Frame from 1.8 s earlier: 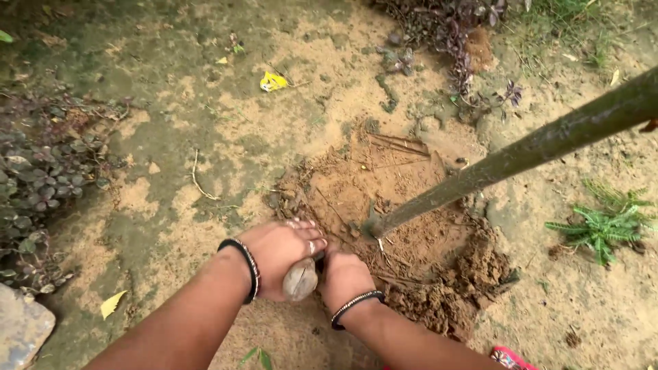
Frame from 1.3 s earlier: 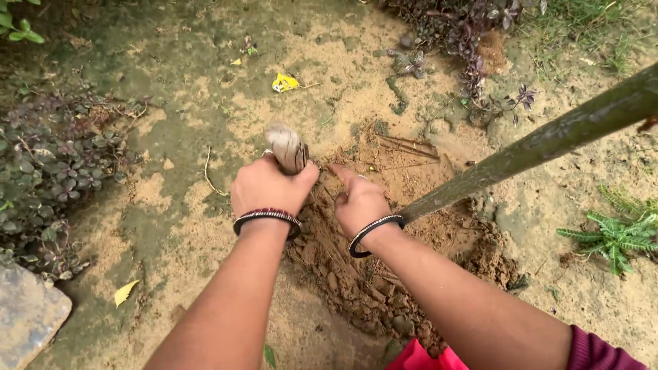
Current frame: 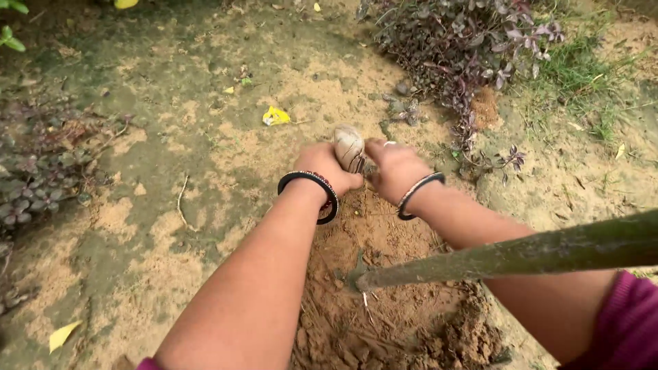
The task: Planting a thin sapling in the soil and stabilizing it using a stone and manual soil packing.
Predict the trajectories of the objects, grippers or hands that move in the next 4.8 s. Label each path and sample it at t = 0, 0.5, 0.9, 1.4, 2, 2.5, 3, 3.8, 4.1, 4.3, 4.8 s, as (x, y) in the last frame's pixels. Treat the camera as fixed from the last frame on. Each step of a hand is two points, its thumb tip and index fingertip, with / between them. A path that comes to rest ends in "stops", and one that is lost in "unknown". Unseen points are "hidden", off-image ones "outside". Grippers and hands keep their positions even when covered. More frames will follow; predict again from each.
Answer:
wooden-handled hand trowel: (353, 159) (373, 137) (377, 144) (379, 195) (356, 172) (343, 254) (346, 250) (366, 178) (363, 173) (347, 149) (347, 137)
left hand: (359, 180)/(346, 165) (376, 160)/(362, 144) (375, 180)/(359, 160) (380, 219)/(366, 202) (380, 206)/(355, 190) (346, 272)/(344, 256) (351, 262)/(356, 264) (353, 207)/(349, 168) (334, 198)/(337, 199) (328, 187)/(333, 188) (332, 178)/(335, 177)
right hand: (373, 177)/(365, 149) (381, 153)/(383, 150) (380, 159)/(384, 154) (392, 199)/(394, 202) (372, 175)/(372, 170) (389, 201)/(381, 192) (379, 232)/(372, 230) (375, 218)/(368, 178) (371, 208)/(377, 208) (359, 190)/(366, 181) (366, 174)/(367, 171)

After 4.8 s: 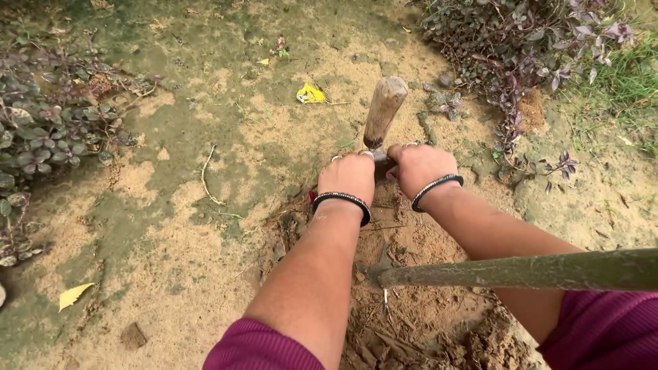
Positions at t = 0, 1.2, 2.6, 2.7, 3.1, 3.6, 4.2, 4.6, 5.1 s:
wooden-handled hand trowel: (380, 128) (403, 185) (443, 149) (447, 148) (431, 147) (362, 164) (409, 199) (424, 178) (387, 240)
left hand: (359, 169)/(362, 168) (381, 216)/(382, 218) (413, 178)/(412, 180) (419, 182)/(418, 184) (397, 178)/(399, 177) (338, 197)/(339, 203) (359, 224)/(361, 224) (385, 215)/(383, 213) (353, 212)/(344, 196)
right hand: (394, 169)/(396, 167) (406, 231)/(414, 217) (430, 202)/(444, 194) (432, 198)/(446, 190) (431, 202)/(438, 189) (461, 216)/(457, 198) (423, 215)/(433, 150) (429, 214)/(419, 176) (432, 272)/(438, 271)

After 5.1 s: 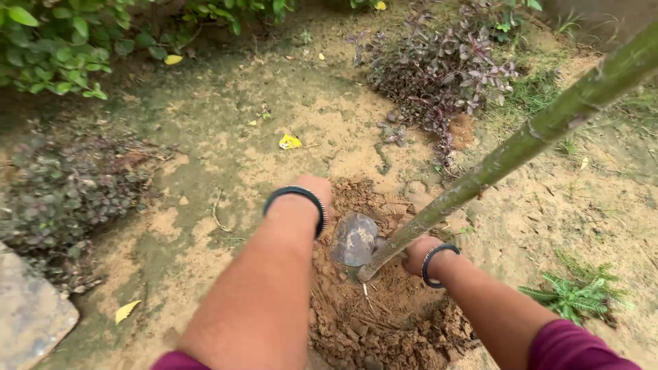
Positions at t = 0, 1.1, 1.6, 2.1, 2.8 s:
wooden-handled hand trowel: (365, 242) (398, 220) (395, 221) (401, 223) (434, 278)
left hand: (325, 213)/(319, 204) (359, 230)/(367, 223) (344, 222)/(352, 213) (361, 267)/(375, 243) (377, 267)/(371, 241)
right hand: (404, 260)/(411, 260) (414, 256)/(419, 215) (410, 250)/(414, 214) (411, 245)/(411, 220) (471, 289)/(445, 263)

